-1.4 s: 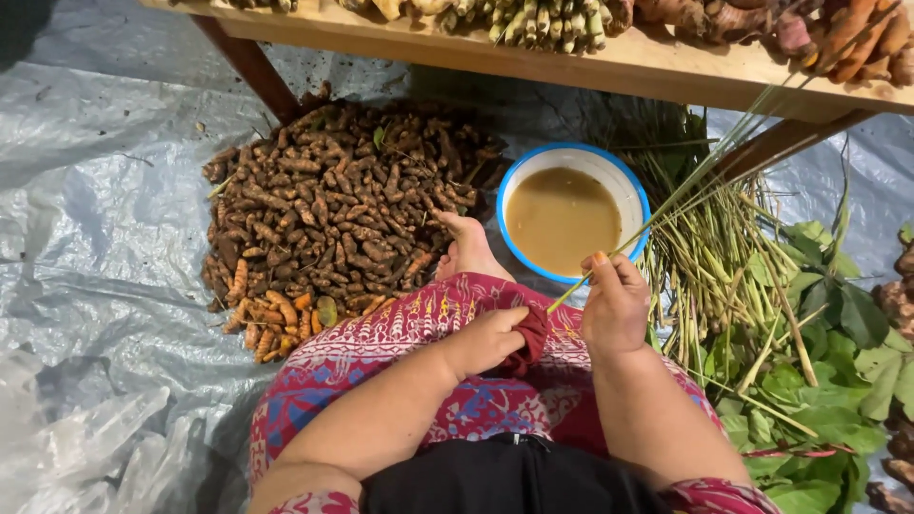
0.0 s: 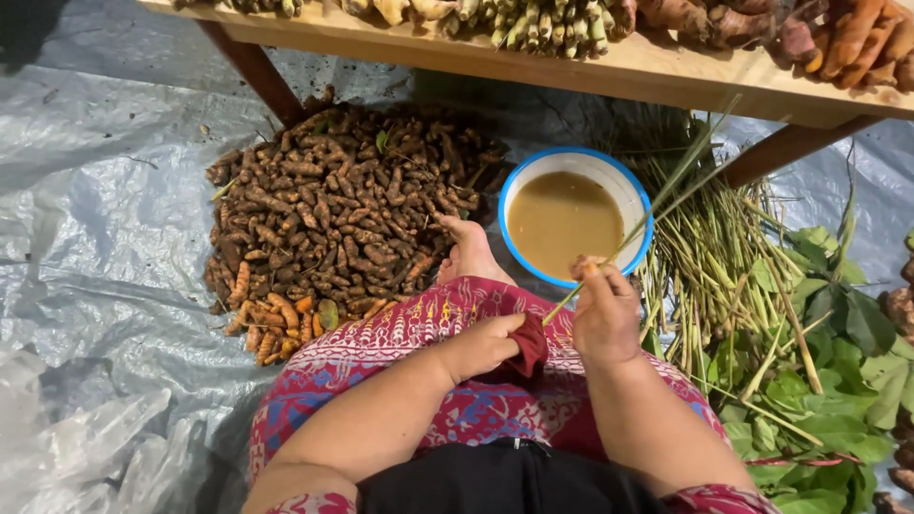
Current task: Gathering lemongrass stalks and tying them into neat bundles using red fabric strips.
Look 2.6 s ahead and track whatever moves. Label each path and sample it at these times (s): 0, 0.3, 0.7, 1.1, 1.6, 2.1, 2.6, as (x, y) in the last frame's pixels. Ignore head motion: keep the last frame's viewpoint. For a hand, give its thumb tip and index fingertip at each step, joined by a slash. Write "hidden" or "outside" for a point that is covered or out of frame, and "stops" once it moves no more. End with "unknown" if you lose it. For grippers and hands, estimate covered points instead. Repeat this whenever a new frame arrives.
long green lemongrass stalk: (650, 223) (652, 235) (640, 256) (629, 232) (665, 240) (645, 252) (490, 225)
dark red cloth: (527, 347) (526, 345) (526, 314) (527, 350) (527, 353) (516, 321) (520, 313)
left hand: (530, 349)/(541, 344) (529, 345)/(540, 339) (526, 333)/(539, 326) (519, 360)/(533, 355) (524, 359)/(535, 357) (518, 325)/(527, 318) (522, 324)/(530, 296)
right hand: (586, 266)/(584, 286) (612, 256)/(608, 271) (616, 260)/(611, 276) (576, 271)/(566, 284) (623, 261)/(613, 272) (623, 260)/(615, 276) (548, 281)/(539, 262)

